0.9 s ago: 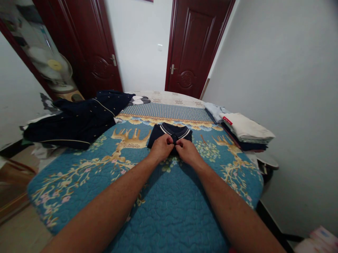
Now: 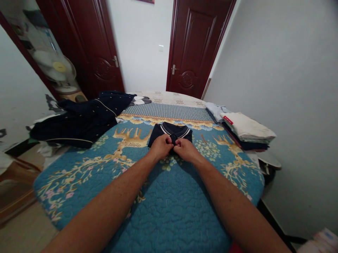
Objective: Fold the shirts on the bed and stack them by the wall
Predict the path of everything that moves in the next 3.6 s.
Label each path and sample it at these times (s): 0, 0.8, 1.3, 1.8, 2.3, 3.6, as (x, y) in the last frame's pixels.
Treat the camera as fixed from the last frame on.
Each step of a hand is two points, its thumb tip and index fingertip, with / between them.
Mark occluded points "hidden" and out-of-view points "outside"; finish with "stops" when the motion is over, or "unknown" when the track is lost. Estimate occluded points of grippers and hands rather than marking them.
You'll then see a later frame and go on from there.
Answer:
right hand: (176, 148)/(175, 149) (176, 147)/(173, 145) (174, 148)/(174, 145) (175, 146)/(174, 142) stops

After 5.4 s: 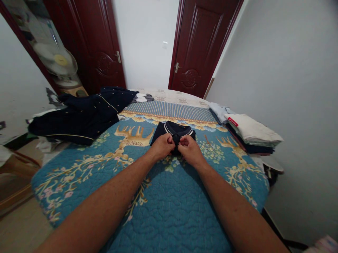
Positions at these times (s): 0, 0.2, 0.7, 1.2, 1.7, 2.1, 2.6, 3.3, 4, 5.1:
left hand: (174, 147)/(171, 144) (174, 147)/(171, 144) (176, 145)/(175, 143) (175, 144)/(174, 141) (167, 138)/(170, 131) (161, 136)/(159, 129) (166, 137)/(162, 126) (165, 135)/(162, 128) (162, 132)/(158, 125) (155, 131)/(157, 129)

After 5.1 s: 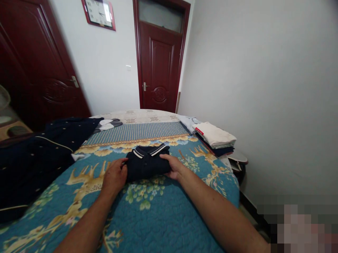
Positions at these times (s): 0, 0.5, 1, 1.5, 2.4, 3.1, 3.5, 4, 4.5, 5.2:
navy polo shirt with white-striped collar: (148, 162) (173, 135) (191, 116) (191, 119) (192, 124) stops
navy dotted shirt with cream piping: (34, 162) (34, 162) (34, 162) (34, 162) (34, 162) (25, 169) (49, 161) (102, 166) (120, 160) (116, 161)
left hand: (125, 164)/(128, 159) (127, 164)/(127, 161) (127, 165)/(128, 163) (128, 164)/(129, 163) (52, 171)/(24, 170) (44, 189)/(51, 185) (91, 159)/(95, 156) (157, 192)/(160, 188) (145, 201)/(145, 193) (131, 178)/(134, 176)
right hand: (159, 157)/(158, 157) (179, 131)/(180, 129) (197, 116)/(195, 114) (193, 122)/(197, 119) (178, 157)/(178, 152) (175, 159)/(177, 154) (173, 158)/(174, 153) (158, 174)/(150, 166) (181, 149)/(180, 145) unknown

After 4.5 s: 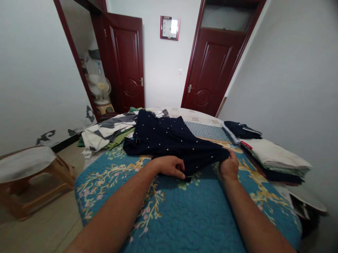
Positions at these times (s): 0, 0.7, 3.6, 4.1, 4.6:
navy dotted shirt with cream piping: (169, 142) (167, 141) (167, 142) (167, 145) (162, 151)
left hand: (184, 179)/(184, 174) (177, 157)/(178, 157) (164, 167)/(165, 163) (148, 129)/(148, 131) (142, 129)/(135, 125)

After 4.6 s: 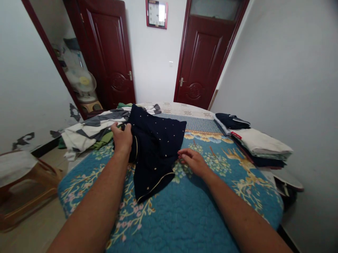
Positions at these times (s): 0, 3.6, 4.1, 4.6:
navy dotted shirt with cream piping: (156, 146) (182, 81) (168, 130) (169, 135)
left hand: (131, 125)/(122, 121) (115, 32)/(116, 32) unknown
right hand: (182, 156)/(178, 155) (264, 74)/(259, 72) (232, 137)/(234, 137) (242, 153)/(240, 150)

